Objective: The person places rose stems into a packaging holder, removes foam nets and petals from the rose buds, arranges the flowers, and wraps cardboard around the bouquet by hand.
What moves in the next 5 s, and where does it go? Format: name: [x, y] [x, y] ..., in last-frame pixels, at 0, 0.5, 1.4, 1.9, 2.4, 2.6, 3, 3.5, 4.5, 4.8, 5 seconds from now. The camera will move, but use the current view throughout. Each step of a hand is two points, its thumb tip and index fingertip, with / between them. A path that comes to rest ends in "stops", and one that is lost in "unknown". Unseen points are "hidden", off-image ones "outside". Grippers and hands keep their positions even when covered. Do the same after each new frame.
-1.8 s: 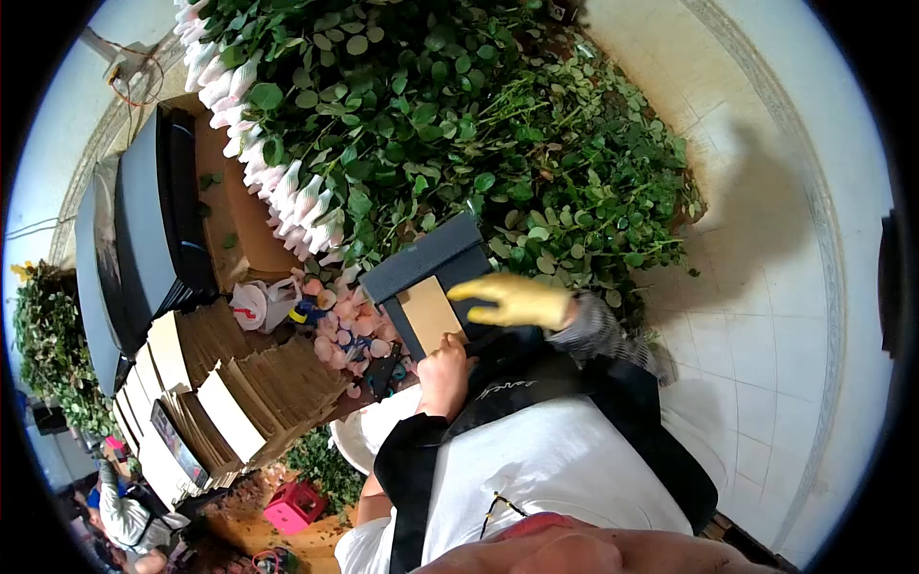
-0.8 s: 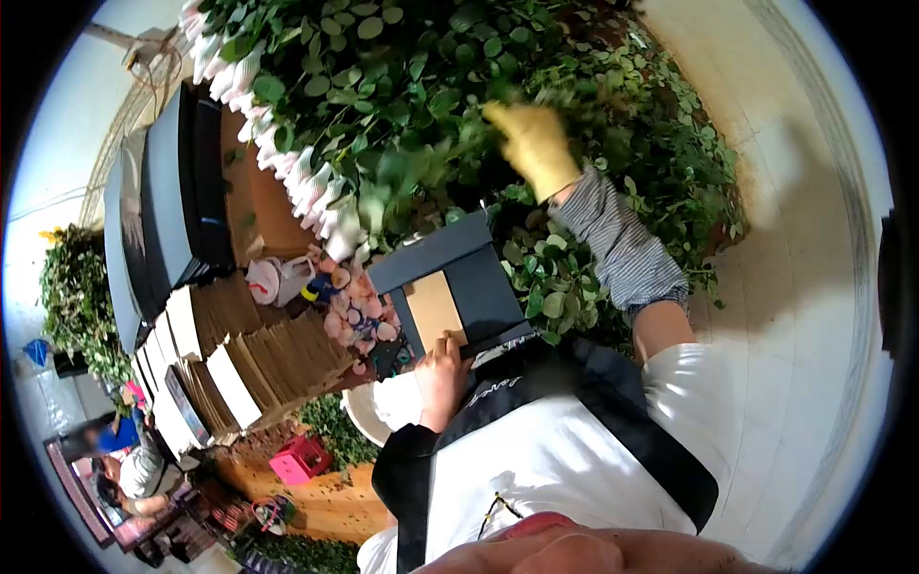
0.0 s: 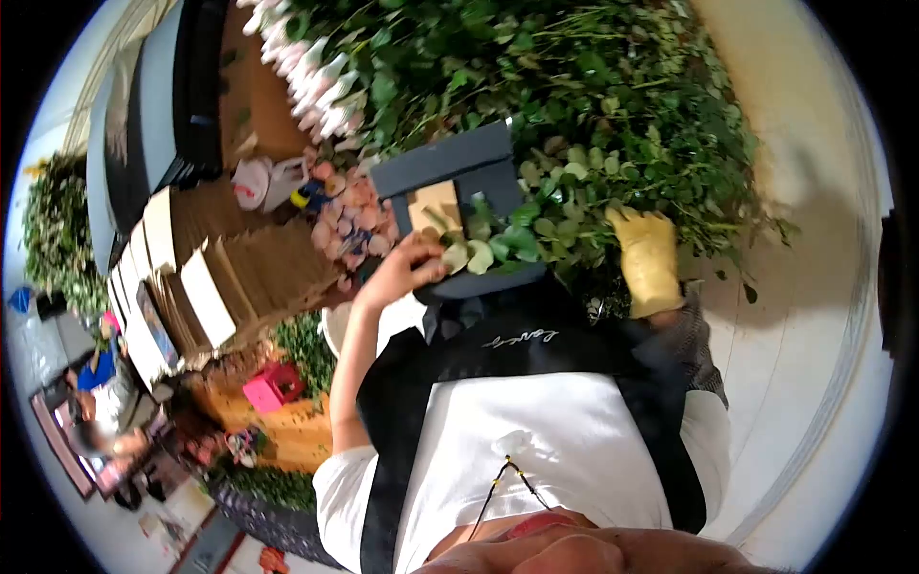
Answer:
pink rose with leafy stem: hidden hidden [583, 51] outside [491, 1] stops
pink rose with leafy stem: hidden hidden hidden hidden hidden hidden [518, 67] [479, 20] [575, 205] [568, 212] [559, 213]
white foam net sleeve: [424, 264] [444, 269] hidden hidden hidden hidden hidden hidden hidden hidden hidden
left hand: [444, 270]/[442, 255] [469, 288]/[450, 255] [460, 284]/[447, 250] [460, 282]/[445, 250] [461, 279]/[445, 242] [461, 280]/[447, 240] [459, 282]/[445, 247] [459, 281]/[444, 249] [444, 260]/[440, 236] [444, 274]/[440, 252] [444, 274]/[441, 241]
right hand: [626, 227]/[615, 209] [543, 128]/[530, 100] [579, 42]/[580, 24] [463, 8]/outside [511, 95]/[510, 96] [479, 64]/[479, 58] [534, 75]/[515, 61] outside [626, 216]/[621, 197] [677, 167]/[679, 141] [532, 126]/[525, 107]

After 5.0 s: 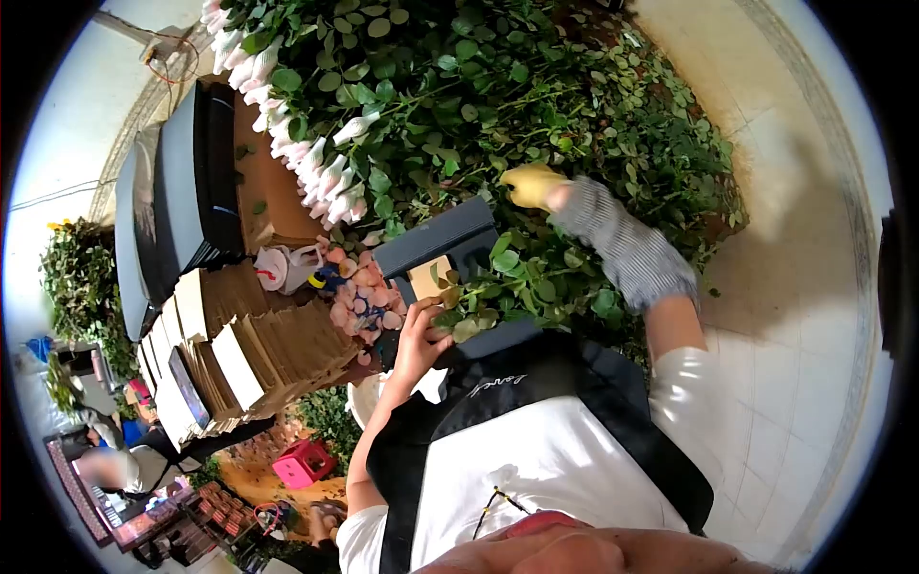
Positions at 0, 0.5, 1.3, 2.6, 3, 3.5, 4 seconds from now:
bunch of net-capped roses: hidden [505, 164] [517, 140] [446, 96] [434, 147] [390, 147] [437, 164]
left hand: [449, 339]/[442, 309] [438, 326]/[444, 307] [439, 319]/[445, 306] stops
right hand: [511, 193]/[504, 176] [512, 161]/[510, 146] [523, 143]/[510, 138] [514, 50]/[498, 34] [481, 108]/[462, 93] [474, 62]/[472, 56] [500, 110]/[475, 100]

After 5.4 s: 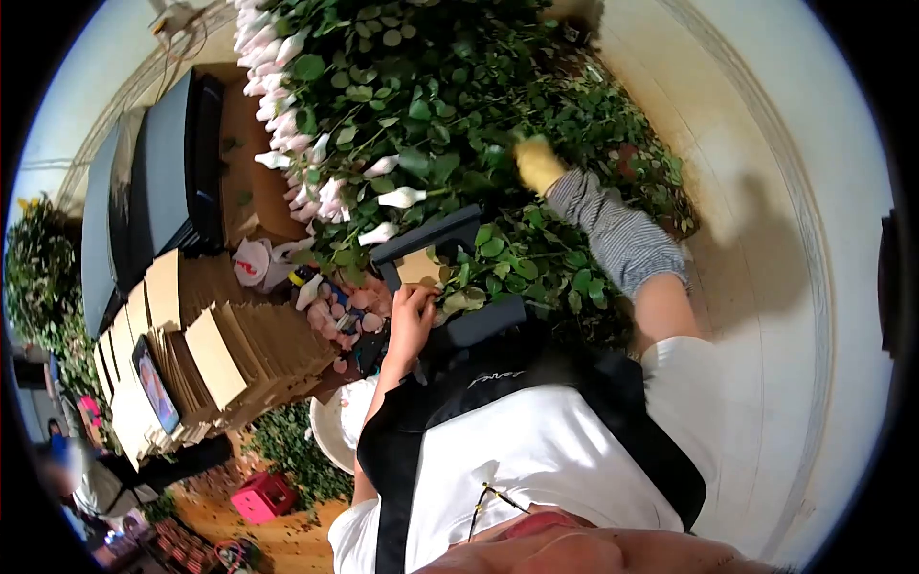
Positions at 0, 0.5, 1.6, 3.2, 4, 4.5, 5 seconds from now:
pink rose with leafy stem: [510, 179] [497, 182] [544, 235] [528, 252] stops
pink rose with leafy stem: hidden hidden hidden [520, 167] [526, 203] [516, 171] [573, 226]
pink rose with leafy stem: hidden hidden hidden hidden hidden [545, 159] [566, 152]
left hand: [430, 303]/[434, 291] [425, 306]/[433, 293] [436, 296]/[432, 280] [431, 269]/[398, 244] [439, 262]/[426, 243] [413, 266]/[409, 251] [433, 286]/[428, 272]
right hand: [519, 168]/[514, 159] [526, 178]/[513, 169] [554, 243]/[541, 236] [529, 147]/[509, 130] [545, 71]/[532, 43] [581, 152]/[556, 137] [608, 195]/[590, 163]

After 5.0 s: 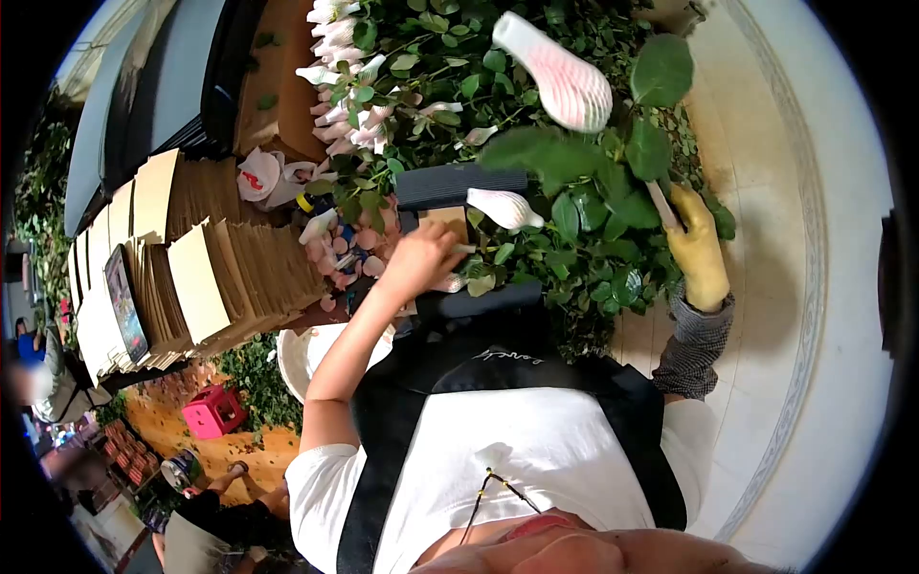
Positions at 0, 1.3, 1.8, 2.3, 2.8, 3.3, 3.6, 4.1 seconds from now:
pink rose with leafy stem: [617, 237] [560, 225] stops
pink rose with leafy stem: hidden hidden hidden [492, 169] [509, 108] [515, 77] [566, 87] [566, 87]
right hand: [664, 222]/[659, 186] [569, 223]/[566, 220] [560, 171]/[554, 135] [543, 173]/[530, 162] [624, 103]/[612, 86] [591, 68]/[593, 48] [689, 68]/[684, 45] [480, 125]/[472, 85]

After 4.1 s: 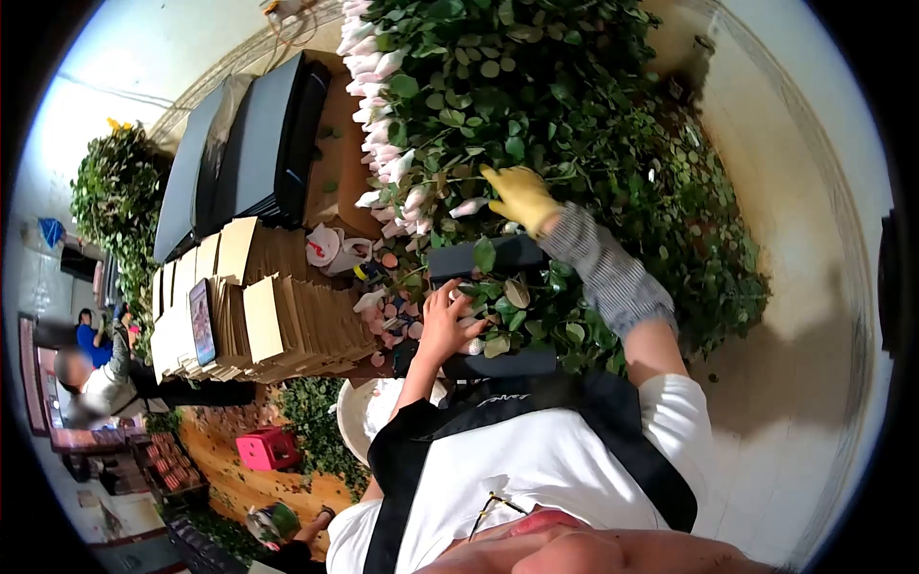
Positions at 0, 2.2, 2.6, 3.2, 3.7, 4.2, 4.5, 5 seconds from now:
pink rose with leafy stem: hidden [420, 203] [664, 59] hidden hidden hidden hidden hidden
pink rose with leafy stem: hidden hidden hidden hidden hidden [487, 70] [474, 187] [504, 241]
left hand: [480, 324]/[469, 299] [482, 322]/[469, 299] [482, 322]/[470, 298] [480, 323]/[467, 299] [479, 323]/[468, 300] [480, 323]/[469, 299] [480, 324]/[468, 300] [435, 290]/[401, 261]
right hand: [498, 205]/[488, 170] [415, 202]/[408, 201] [647, 52]/[629, 38] [591, 212]/[586, 209] [555, 230]/[543, 201] [486, 71]/[481, 68] [500, 143]/[488, 141] [549, 223]/[527, 205]

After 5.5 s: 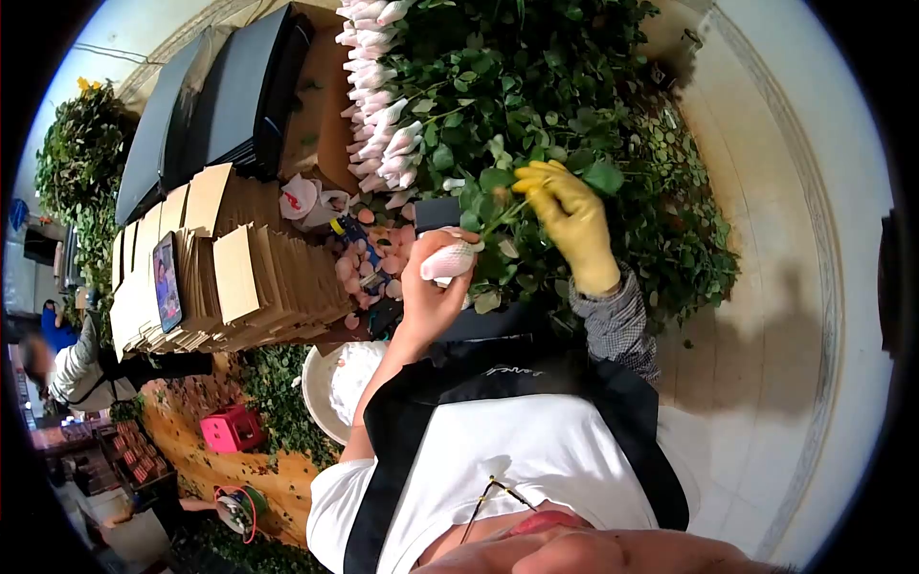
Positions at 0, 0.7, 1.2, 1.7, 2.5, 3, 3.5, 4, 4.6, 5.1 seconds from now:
pink rose with leafy stem: [520, 204] [518, 207] [563, 241] [561, 248] [542, 209] stops
white foam net sleeve: [458, 302] [458, 302] [458, 302] [458, 302] [458, 302] [458, 295] [404, 279] hidden hidden hidden
white foam net sleeve: hidden hidden hidden hidden [450, 275] [450, 275] [450, 275] [451, 271] [424, 301] hidden
left hand: [469, 258]/[455, 239] [475, 307]/[474, 275] [458, 262]/[457, 240] [457, 264]/[460, 248] [396, 291]/[399, 281] [460, 294]/[441, 299] [370, 278]/[380, 291] [455, 272]/[439, 273] [429, 269]/[419, 271] [446, 260]/[438, 267]
right hand: [532, 181]/[524, 179] [554, 183]/[535, 161] [594, 240]/[587, 228] [581, 250]/[576, 225] [580, 262]/[575, 232] [482, 303]/[483, 291] [487, 300]/[485, 287] [483, 284]/[487, 268] [470, 264]/[467, 249] [476, 268]/[475, 254]

